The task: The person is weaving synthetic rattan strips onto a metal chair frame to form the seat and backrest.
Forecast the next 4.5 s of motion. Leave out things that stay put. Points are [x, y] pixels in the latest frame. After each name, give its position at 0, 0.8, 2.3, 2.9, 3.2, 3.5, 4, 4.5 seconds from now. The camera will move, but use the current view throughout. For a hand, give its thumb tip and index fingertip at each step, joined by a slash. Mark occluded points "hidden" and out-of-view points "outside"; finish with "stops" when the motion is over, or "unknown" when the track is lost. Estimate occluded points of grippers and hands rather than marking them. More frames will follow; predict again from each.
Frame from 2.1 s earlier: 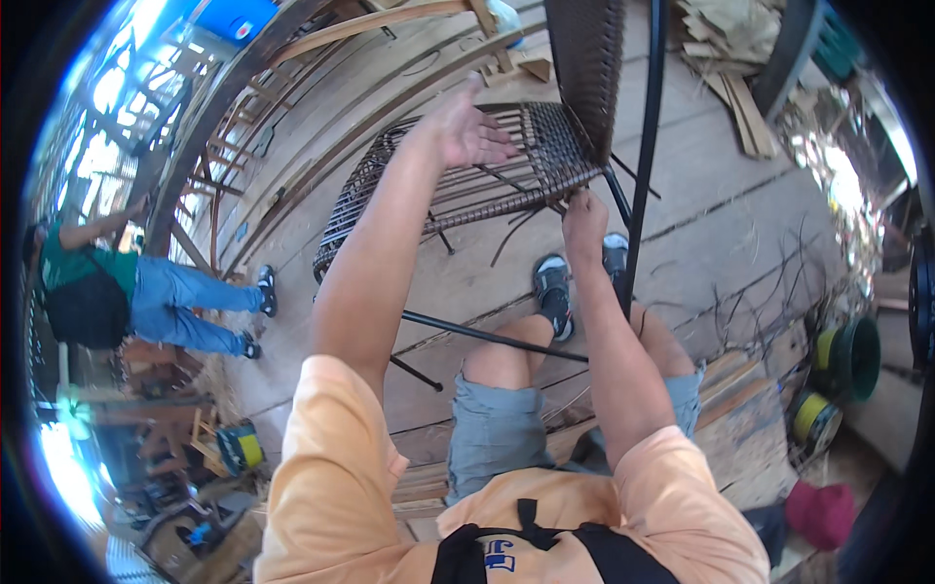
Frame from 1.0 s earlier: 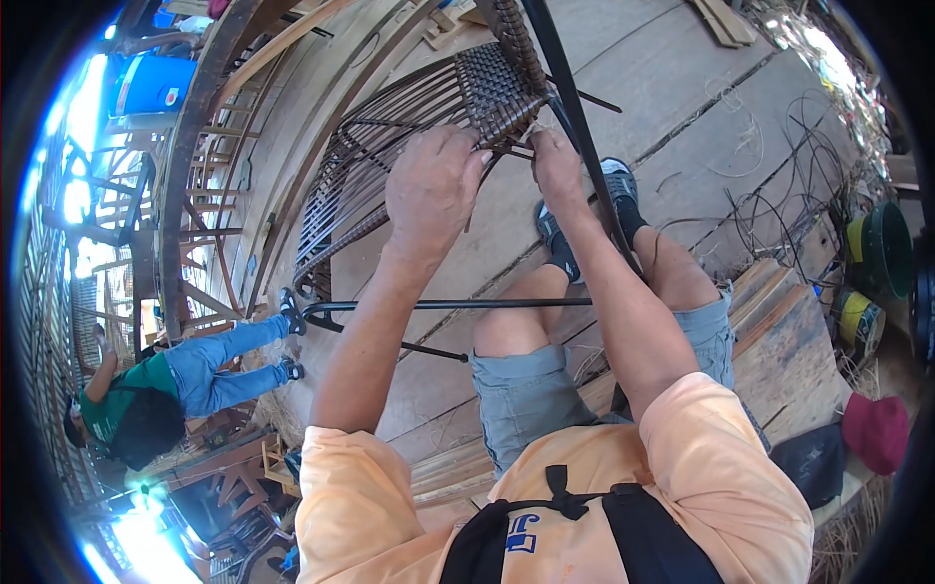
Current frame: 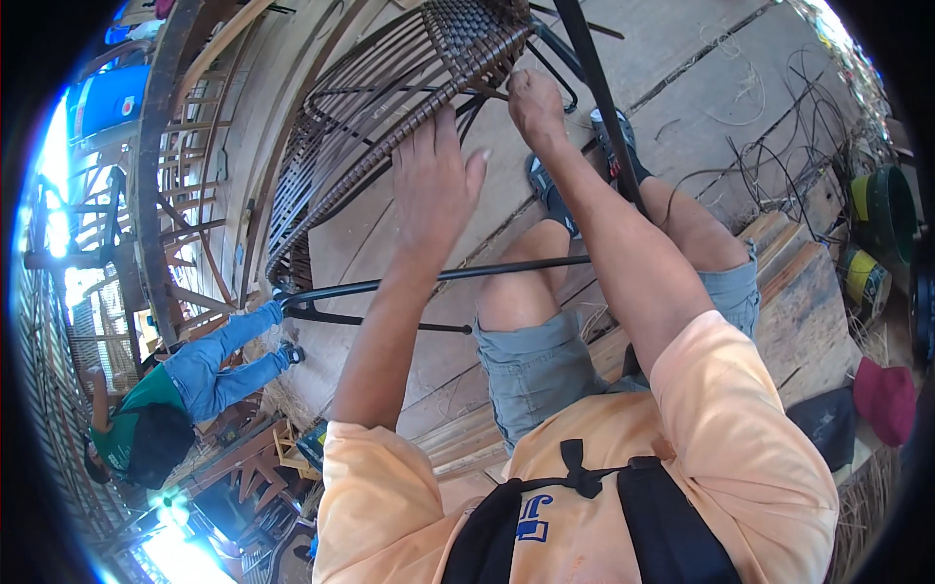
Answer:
long brown synthetic rattan strip: [491, 93] [481, 96] [487, 108] [436, 188] [385, 209] [466, 170] [502, 169] [496, 171]
left hand: [483, 152]/[457, 110] [484, 108]/[466, 103] [465, 99]/[462, 93] [472, 354]/[489, 343] [249, 469]/[257, 472] [420, 269]/[411, 246] [484, 114]/[470, 88] [472, 106]/[464, 96]
right hand: [518, 72]/[514, 86] [491, 94]/[493, 98] [484, 72]/[478, 56] [492, 115]/[485, 127] [499, 137]/[489, 144] [530, 137]/[524, 148] [545, 119]/[544, 148] [513, 156]/[519, 162]

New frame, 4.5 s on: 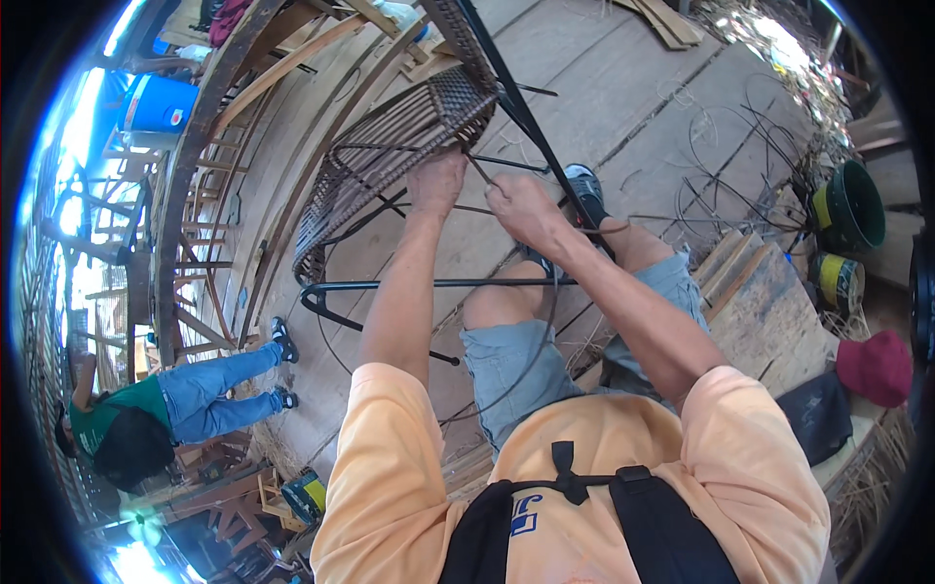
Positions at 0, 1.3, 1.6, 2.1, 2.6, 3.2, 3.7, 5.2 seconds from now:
metal chair with brown rattan weave: [441, 111] [438, 128] [433, 127] [437, 114] [442, 141] [451, 159] [447, 157] [459, 154]
long brown synthetic rattan strip: [479, 207] [493, 216] [485, 216] [490, 183] [514, 263] [478, 330] [445, 283] [441, 301]
left hand: [462, 160]/[456, 153] [447, 148]/[441, 137] [436, 130]/[428, 137] [423, 128]/[418, 143] [450, 173]/[452, 179] [421, 238]/[418, 237] [410, 256]/[417, 243] [354, 303]/[373, 280]
right hand: [489, 189]/[495, 196] [434, 124]/[442, 118] [420, 112]/[425, 122] [446, 159]/[438, 164] [487, 188]/[477, 203] [505, 205]/[490, 216] [501, 203]/[483, 210] [505, 208]/[503, 227]

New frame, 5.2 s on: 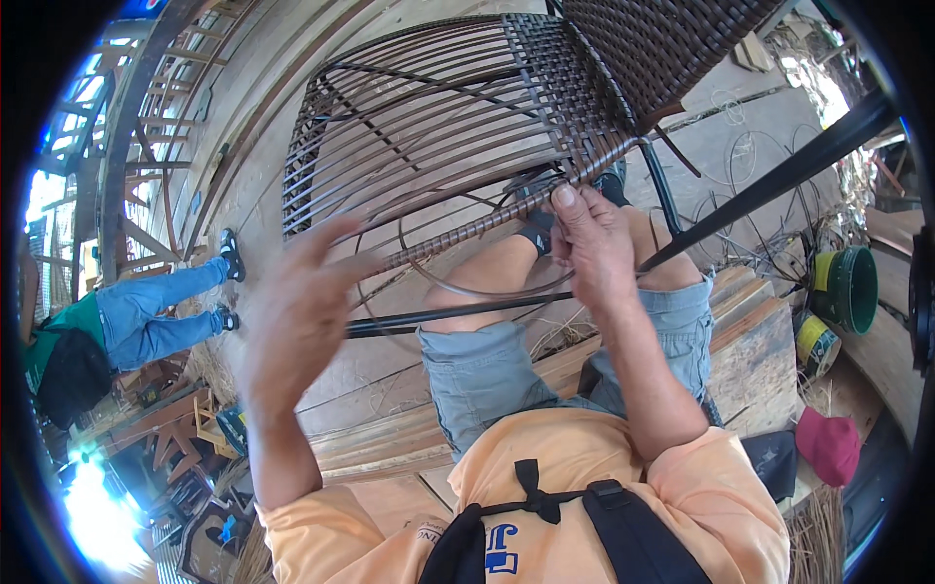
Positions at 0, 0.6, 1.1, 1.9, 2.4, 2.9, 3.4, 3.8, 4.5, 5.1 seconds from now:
metal chair with brown rattan weave: [544, 96] [543, 101] [543, 102] [593, 94] [594, 113] [560, 146] [558, 140] [558, 140] [553, 134] [560, 136]
long brown synthetic rattan strip: [446, 283] [531, 284] [521, 280] [541, 313] [547, 342] [533, 341] [605, 340] [589, 293] [508, 313] [506, 353]
left hand: [326, 276]/[359, 247] [540, 211]/[542, 179] [539, 198]/[542, 173] [561, 182]/[582, 163] [581, 213]/[567, 208] [567, 239]/[557, 235] [597, 231]/[591, 225] [584, 212]/[555, 217] [558, 244]/[564, 224] [509, 297]/[533, 263]
right hand: [565, 185]/[549, 205] [566, 197]/[568, 218] [558, 200]/[549, 215] [628, 214]/[616, 225] [659, 243]/[648, 255] [640, 264]/[629, 278] [750, 353]/[631, 289] [602, 241]/[576, 247] [582, 230]/[573, 240] [582, 232]/[570, 242]

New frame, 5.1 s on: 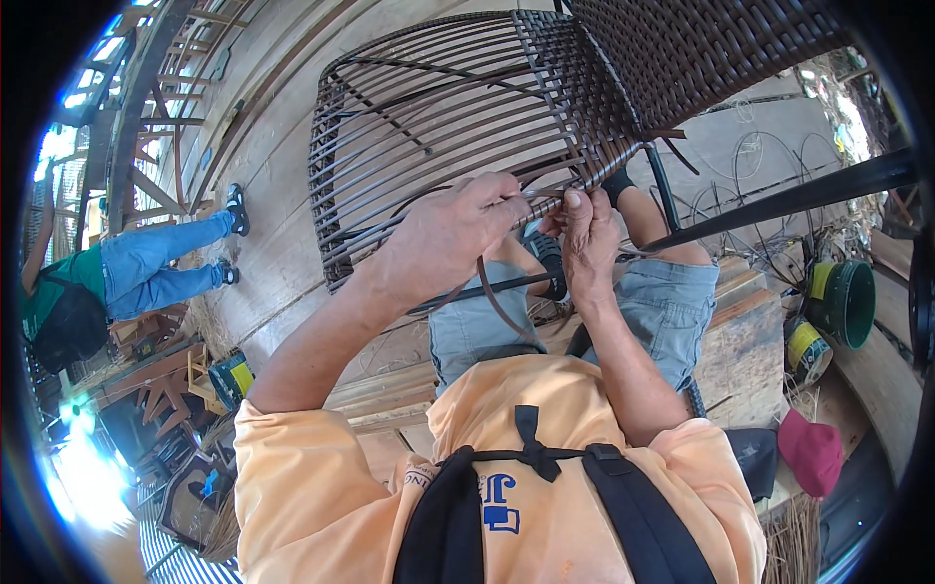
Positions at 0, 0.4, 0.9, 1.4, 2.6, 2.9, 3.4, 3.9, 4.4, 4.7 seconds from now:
long brown synthetic rattan strip: [489, 292] [517, 282] [499, 266] [498, 292] [486, 235] [481, 272] [464, 296] [454, 302] [450, 299] [441, 231]
left hand: [496, 236]/[521, 206] [489, 236]/[519, 205] [476, 208]/[495, 177] [483, 227]/[500, 204] [479, 246]/[475, 251] [474, 258]/[492, 215] [479, 191]/[475, 183] [513, 193]/[535, 172] [510, 199]/[519, 183] [522, 162]/[513, 152]
right hand: [572, 187]/[561, 198] [575, 188]/[562, 198] [571, 182]/[559, 194] [571, 182]/[561, 198] [580, 178]/[562, 185] [579, 180]/[558, 174] [586, 181]/[564, 175] [583, 184]/[561, 179] [583, 187]/[563, 184] [581, 181]/[559, 175]

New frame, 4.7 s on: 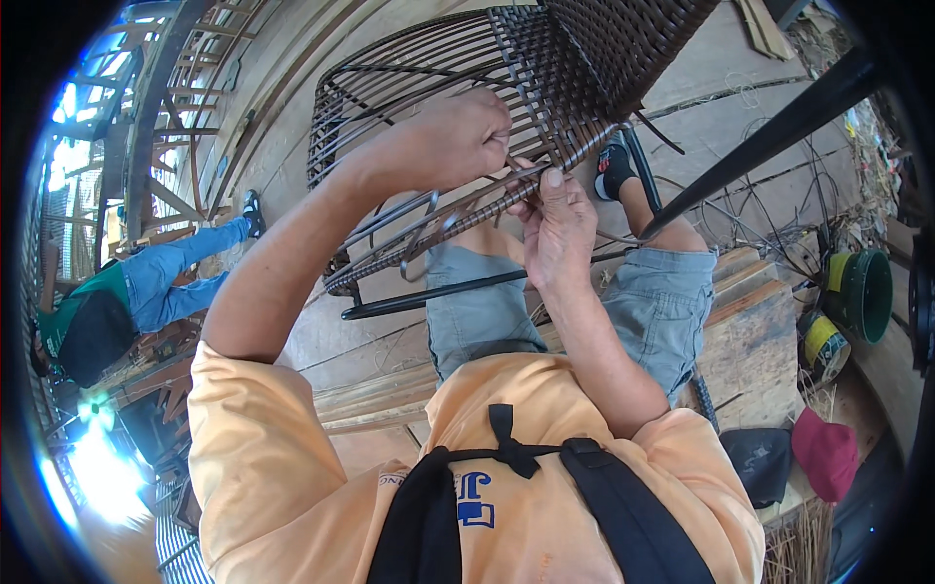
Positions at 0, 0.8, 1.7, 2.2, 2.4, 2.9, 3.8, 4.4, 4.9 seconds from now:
metal chair with brown rattan weave: [529, 91] [535, 92] [539, 97] [533, 93] [536, 94] [528, 87] [526, 92] [557, 97] [536, 97]
long brown synthetic rattan strip: [424, 226] [482, 249] [477, 237] [483, 246] [482, 252] [483, 241] [484, 238] [477, 230] [453, 220]
left hand: [497, 155]/[491, 147] [548, 144]/[526, 132] [559, 132]/[517, 131] [552, 140]/[516, 137] [554, 143]/[517, 137] [544, 128]/[508, 115] [475, 118]/[456, 117] [495, 116]/[474, 104] [494, 92]/[485, 76]
right hand: [559, 171]/[540, 167] [566, 193]/[578, 195] [569, 184]/[578, 190] [564, 200]/[576, 207] [568, 196]/[577, 203] [576, 172]/[556, 181] [585, 178]/[561, 187] [601, 222]/[598, 216] [561, 187]/[577, 155]

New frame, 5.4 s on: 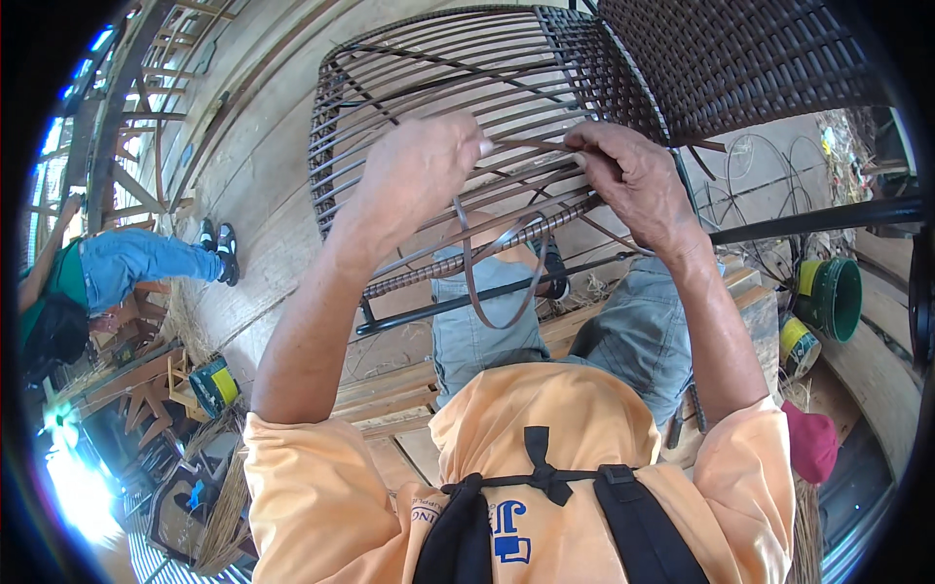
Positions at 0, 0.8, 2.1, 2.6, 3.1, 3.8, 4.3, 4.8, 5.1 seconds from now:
metal chair with brown rattan weave: [577, 91] [583, 95] [586, 87] [701, 132] [671, 83] [604, 200] [562, 148] [511, 170] [499, 175]
long brown synthetic rattan strip: [475, 270] [479, 262] [476, 208] [460, 168] [497, 77] outside [491, 19] [438, 47] [434, 46]
left hand: [483, 146]/[464, 146] [525, 179]/[511, 177] [525, 195]/[548, 184] [512, 198]/[535, 190] [542, 97]/[557, 112] [477, 5]/[483, 29] [407, 64]/[422, 83] [371, 101]/[390, 116] [370, 102]/[390, 117]
right hand: [584, 155]/[579, 139] [584, 156]/[579, 152] [789, 247]/[774, 186] unknown

